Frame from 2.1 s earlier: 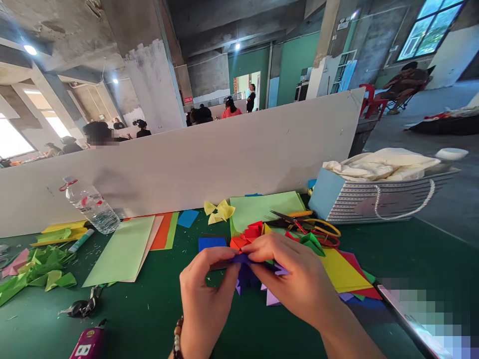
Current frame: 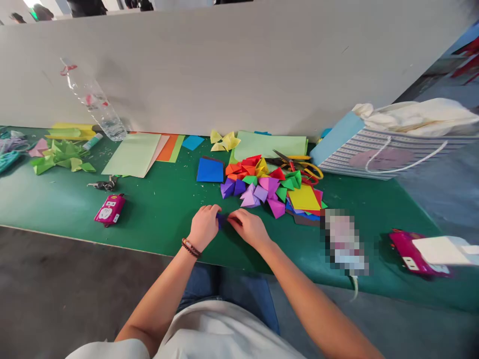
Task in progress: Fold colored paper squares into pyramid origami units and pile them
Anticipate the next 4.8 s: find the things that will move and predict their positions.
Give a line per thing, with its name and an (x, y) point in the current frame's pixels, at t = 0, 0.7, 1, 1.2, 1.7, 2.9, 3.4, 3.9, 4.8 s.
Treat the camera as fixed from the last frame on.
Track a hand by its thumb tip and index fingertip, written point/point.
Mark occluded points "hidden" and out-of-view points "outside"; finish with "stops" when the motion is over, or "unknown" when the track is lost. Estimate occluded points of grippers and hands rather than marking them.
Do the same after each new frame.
right hand: (230, 218)/(229, 220) (229, 220)/(230, 224) (229, 220)/(229, 225) (226, 223)/(227, 228) (229, 220)/(228, 224) (227, 218)/(233, 222) (228, 219)/(233, 225) (229, 221)/(233, 226) (242, 196)/(242, 194)

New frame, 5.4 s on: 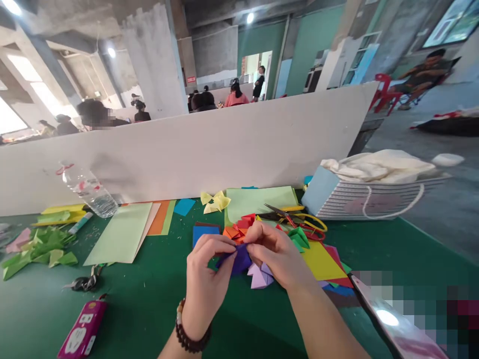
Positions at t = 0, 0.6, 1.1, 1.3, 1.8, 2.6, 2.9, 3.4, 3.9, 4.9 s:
dark purple origami unit: (239, 259) (236, 257) (238, 260) (238, 245) (235, 248) (237, 246) (240, 254) (233, 261) (236, 268) (242, 267)
left hand: (233, 252)/(237, 256) (235, 252)/(241, 253) (232, 254)/(241, 258) (227, 248)/(230, 235) (216, 249)/(221, 239) (230, 252)/(230, 242) (234, 261)/(229, 254) (222, 248)/(224, 235) (227, 252)/(227, 249) (223, 254)/(223, 264)
right hand: (244, 246)/(250, 247) (245, 248)/(248, 249) (248, 247)/(249, 253) (258, 248)/(254, 253) (254, 254)/(250, 258) (248, 244)/(242, 232) (248, 253)/(241, 237) (241, 258)/(241, 243) (243, 256)/(236, 256) (230, 249)/(232, 255)

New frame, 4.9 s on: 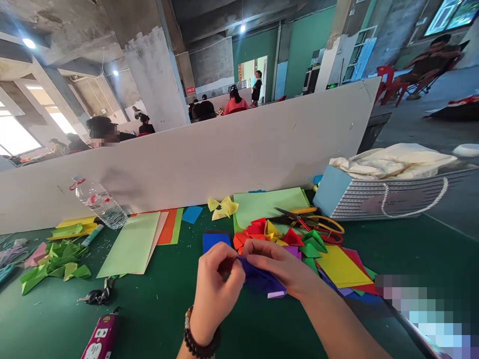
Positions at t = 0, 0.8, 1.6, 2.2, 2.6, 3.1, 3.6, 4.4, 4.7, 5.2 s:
dark purple origami unit: (257, 276) (259, 283) (256, 255) (253, 253) (252, 253) (239, 251) (266, 263) (259, 268) stops
blue-topped stack of paper squares: (216, 241) (216, 241) (216, 241) (216, 241) (216, 241) (216, 241) (216, 241) (216, 241) (208, 248) (200, 254)
left hand: (237, 263)/(238, 273) (243, 270)/(244, 286) (232, 247)/(241, 256) (239, 247)/(245, 254) (247, 258)/(242, 247) (237, 252)/(235, 244) (257, 261)/(259, 253) (209, 256)/(204, 250) (202, 247)/(198, 243) (194, 240)/(189, 238)
right hand: (244, 257)/(246, 263) (246, 274)/(254, 275) (259, 260)/(244, 241) (254, 268)/(247, 242) (257, 266)/(249, 246) (244, 258)/(240, 247) (283, 272)/(266, 256) (270, 272)/(264, 261) (295, 315)/(288, 307) (294, 314)/(284, 307)

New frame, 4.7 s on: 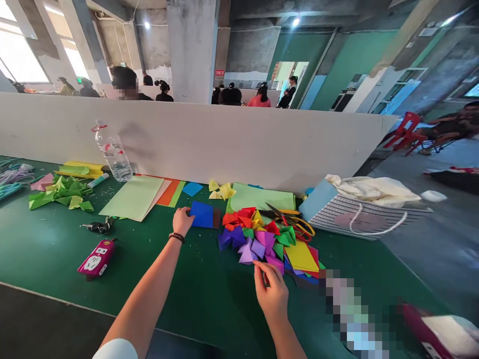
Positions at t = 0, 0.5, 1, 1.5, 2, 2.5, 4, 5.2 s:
brown paper square: hidden hidden hidden (201, 204) (220, 292) (239, 312) (236, 305) (236, 306)
blue-topped stack of paper squares: (202, 214) (196, 213) (213, 217) stops
right hand: (257, 271)/(253, 266) (256, 270)/(251, 265) (253, 268)/(248, 264) (256, 270)/(253, 260) (254, 315)/(241, 295) (260, 319)/(242, 313) (239, 300)/(243, 304) (239, 297)/(243, 304)

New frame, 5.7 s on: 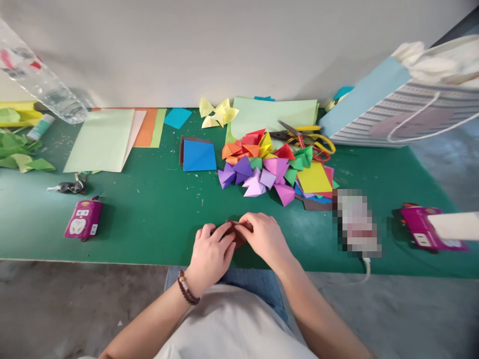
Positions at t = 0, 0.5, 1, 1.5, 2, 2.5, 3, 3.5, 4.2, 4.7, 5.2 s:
left hand: (233, 243)/(237, 238) (230, 236)/(234, 218) (231, 237)/(234, 220) (232, 240)/(235, 230) (232, 242)/(234, 229) (230, 246)/(234, 229) (233, 257)/(233, 232) (234, 258)/(235, 231) (233, 257)/(236, 231) (230, 256)/(235, 229) (230, 257)/(237, 254)
right hand: (237, 223)/(241, 227) (238, 219)/(238, 216) (239, 240)/(234, 237) (236, 243)/(236, 239) (238, 246)/(237, 239) (234, 256)/(237, 241) (251, 251)/(246, 247) (252, 230)/(253, 216) (248, 220)/(245, 217) (248, 219)/(246, 216) (239, 221)/(247, 224)

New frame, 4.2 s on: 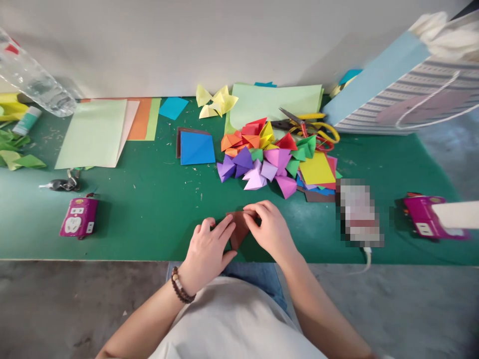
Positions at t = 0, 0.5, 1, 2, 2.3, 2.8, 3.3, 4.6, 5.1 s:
brown paper square: (238, 226) (238, 227) (236, 226) (236, 224) (236, 225) (229, 222) (225, 221) (226, 215) (227, 216)
left hand: (233, 252)/(235, 225) (230, 251)/(234, 223) (230, 251)/(237, 248) (234, 245)/(237, 241) (234, 245)/(239, 238) (233, 246)/(235, 233) (242, 266)/(232, 230) (236, 261)/(234, 233) (234, 264)/(234, 233)
right hand: (248, 214)/(244, 211) (248, 213)/(246, 210) (239, 215)/(247, 218) (238, 217)/(248, 217) (239, 216)/(245, 214) (227, 212)/(231, 210) (223, 209)/(222, 202) (243, 201)/(242, 201) (244, 193)/(242, 192)

